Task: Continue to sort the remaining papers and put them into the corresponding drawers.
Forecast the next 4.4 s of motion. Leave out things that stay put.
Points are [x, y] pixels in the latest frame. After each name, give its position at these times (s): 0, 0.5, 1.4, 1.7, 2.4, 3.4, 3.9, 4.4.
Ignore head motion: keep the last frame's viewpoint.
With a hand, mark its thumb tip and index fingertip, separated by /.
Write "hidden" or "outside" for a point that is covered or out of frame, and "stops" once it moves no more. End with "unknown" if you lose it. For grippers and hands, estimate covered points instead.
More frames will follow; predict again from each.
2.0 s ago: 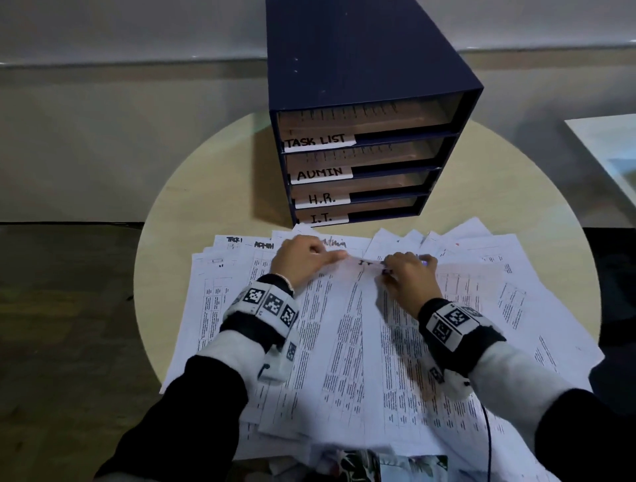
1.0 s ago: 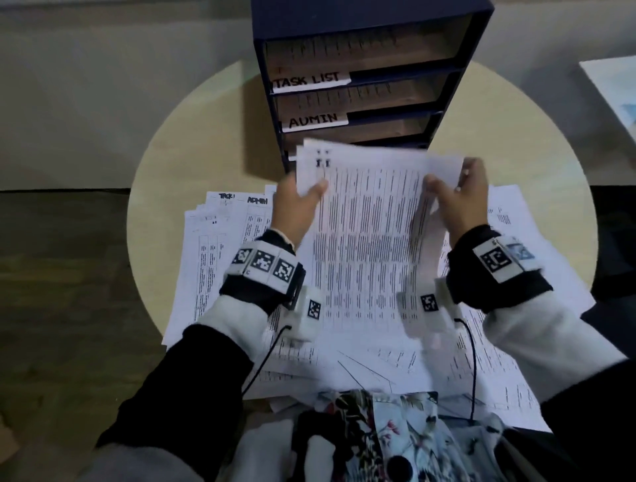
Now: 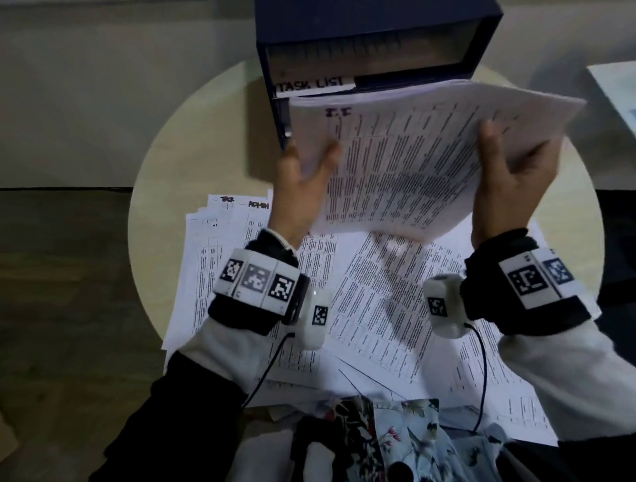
stack of papers marked I.T.: [402, 161] [382, 242] [362, 181] [355, 172] hidden hidden hidden hidden
sheet marked Task List in blue: [397, 303] [397, 303] [397, 303] [397, 303] [397, 303] [385, 318] [369, 307] [368, 214]
left hand: [339, 139]/[333, 133] [321, 207]/[319, 202] [313, 191]/[311, 190] [309, 189]/[319, 192] [322, 186]/[329, 177] [316, 242]/[307, 230] [341, 242]/[338, 239] [310, 163]/[308, 161]
right hand: [487, 117]/[516, 113] [438, 194]/[442, 187] [413, 198]/[411, 192] [409, 178]/[412, 164] [412, 166]/[405, 165] [390, 245]/[391, 245] [364, 228]/[374, 223] [420, 192]/[434, 181]

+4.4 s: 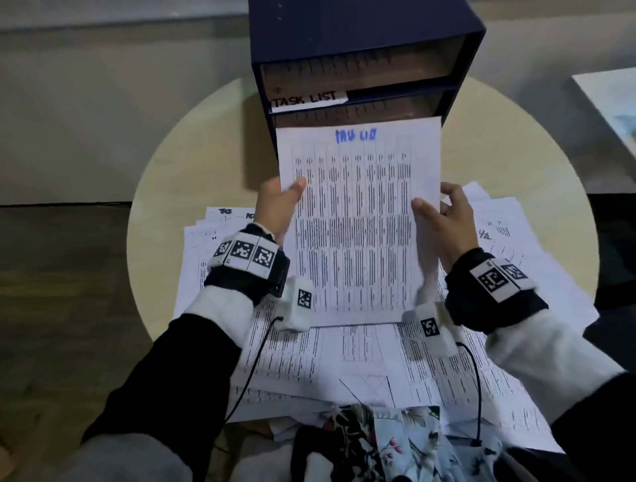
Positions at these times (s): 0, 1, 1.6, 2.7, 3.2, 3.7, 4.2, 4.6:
sheet marked Task List in blue: [360, 224] [346, 89] hidden hidden hidden hidden hidden hidden
stack of papers marked Admin: hidden [435, 318] [435, 318] [431, 318] [421, 319] [378, 319] [374, 328] [371, 323]
left hand: [304, 175]/[302, 173] [289, 126]/[296, 129] [322, 111]/[306, 93] [296, 246]/[242, 215] [266, 230]/[245, 215] [308, 211]/[312, 237] [283, 218]/[277, 209] [301, 216]/[304, 223]
right hand: [413, 201]/[427, 190] [413, 90]/[414, 82] [419, 75]/[427, 60] [369, 269]/[357, 233] [364, 250]/[366, 246] [345, 241]/[349, 230] [351, 259]/[348, 254] [353, 264]/[349, 258]

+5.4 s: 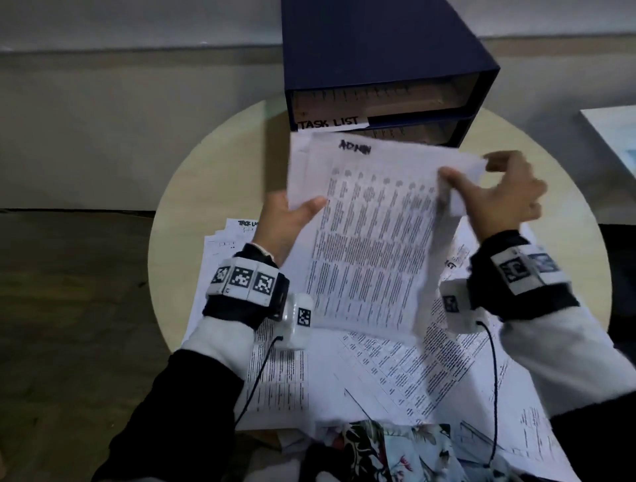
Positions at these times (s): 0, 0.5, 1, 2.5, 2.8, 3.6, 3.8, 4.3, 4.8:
stack of papers marked Admin: [373, 238] [399, 164] [391, 194] [378, 144] hidden hidden hidden hidden hidden
stack of papers marked Task List: [422, 363] [422, 363] [422, 363] [422, 363] [422, 363] [422, 363] [422, 363] [411, 339] [398, 321]
left hand: [324, 196]/[324, 192] [341, 142]/[330, 127] [353, 179]/[329, 190] [323, 153]/[320, 157] [324, 154]/[325, 155] [346, 187]/[336, 163] [366, 208]/[357, 185] [394, 317]/[386, 258] [383, 244]/[379, 265]
right hand: [436, 167]/[477, 161] [469, 138]/[493, 122] [441, 176]/[451, 166] [427, 139]/[439, 137] [417, 145]/[412, 143] [416, 155]/[423, 163] [443, 189]/[436, 195] [436, 272]/[433, 256] [412, 251]/[417, 248]

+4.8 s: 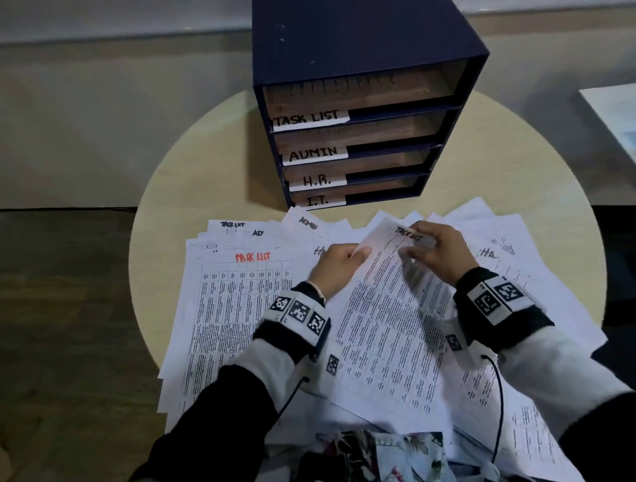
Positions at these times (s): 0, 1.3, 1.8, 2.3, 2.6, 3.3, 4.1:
stack of papers marked Task List: [388, 323] [375, 350] [369, 354] [372, 358] [375, 356] [363, 316] [358, 291]
left hand: [370, 246]/[365, 268] [288, 237]/[288, 232] [309, 237]/[307, 233] [288, 293]/[290, 263] [257, 238]/[268, 225] [290, 226]/[289, 226] [322, 228]/[320, 218]
right hand: [400, 251]/[405, 249] [353, 285]/[350, 277] [324, 295]/[319, 285] [344, 310]/[339, 308] [350, 300]/[361, 293] [385, 229]/[376, 228] [396, 201]/[421, 172]

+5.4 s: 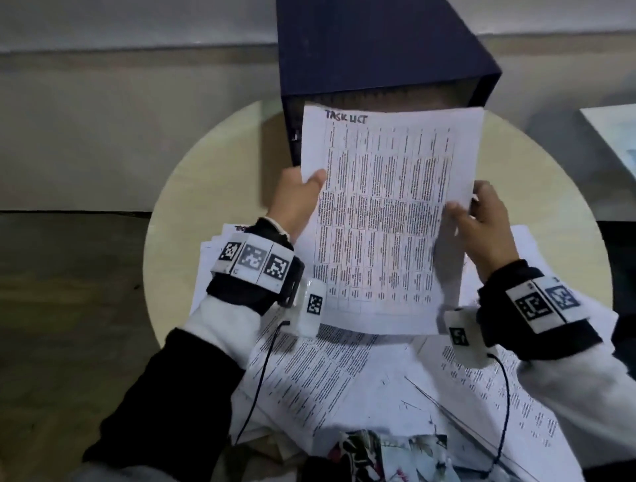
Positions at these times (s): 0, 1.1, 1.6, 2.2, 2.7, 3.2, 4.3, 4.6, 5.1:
stack of papers marked HR: [497, 383] [497, 383] [497, 383] [506, 355] [485, 342] [419, 341] [377, 347] [375, 341] [376, 340]
left hand: [323, 167]/[325, 167] [328, 146]/[321, 125] [352, 139]/[322, 126] [396, 271]/[385, 226] [388, 312]/[380, 255] [364, 271]/[367, 267] [332, 273]/[335, 271] [329, 256]/[319, 270] [340, 267]/[340, 261]
right hand: [447, 203]/[453, 193] [441, 105]/[445, 91] [418, 102]/[422, 111] [472, 269]/[478, 240] [444, 260]/[441, 256] [390, 236]/[374, 232] [380, 289]/[383, 282] [385, 278]/[387, 274] [386, 269]/[386, 254]

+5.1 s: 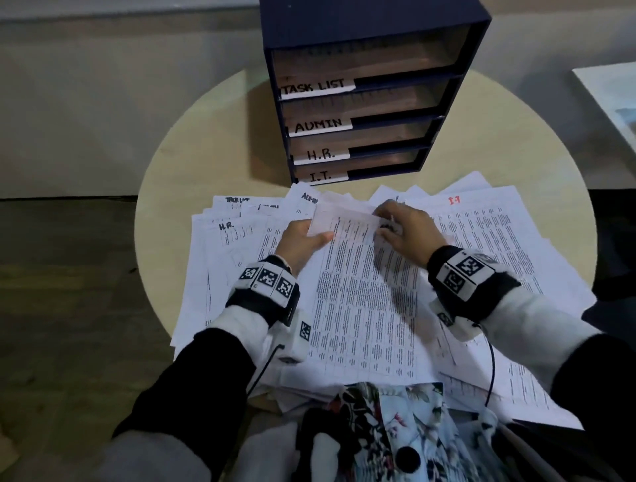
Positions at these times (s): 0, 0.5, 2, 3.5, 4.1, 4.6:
stack of papers marked HR: [368, 293] [368, 126] [369, 155] hidden hidden hidden
sheet marked I.T. in blue: hidden [298, 307] [298, 307] [298, 307] [327, 305] [360, 255]
left hand: [333, 232]/[332, 227] [299, 78]/[303, 74] [323, 153]/[309, 166] [307, 231]/[291, 211] [315, 226]/[308, 219] [316, 192]/[300, 192]
right hand: [377, 231]/[378, 218] [458, 106]/[463, 105] [421, 191]/[418, 184] [355, 229]/[358, 215] [348, 257]/[372, 213] [423, 218]/[419, 215]

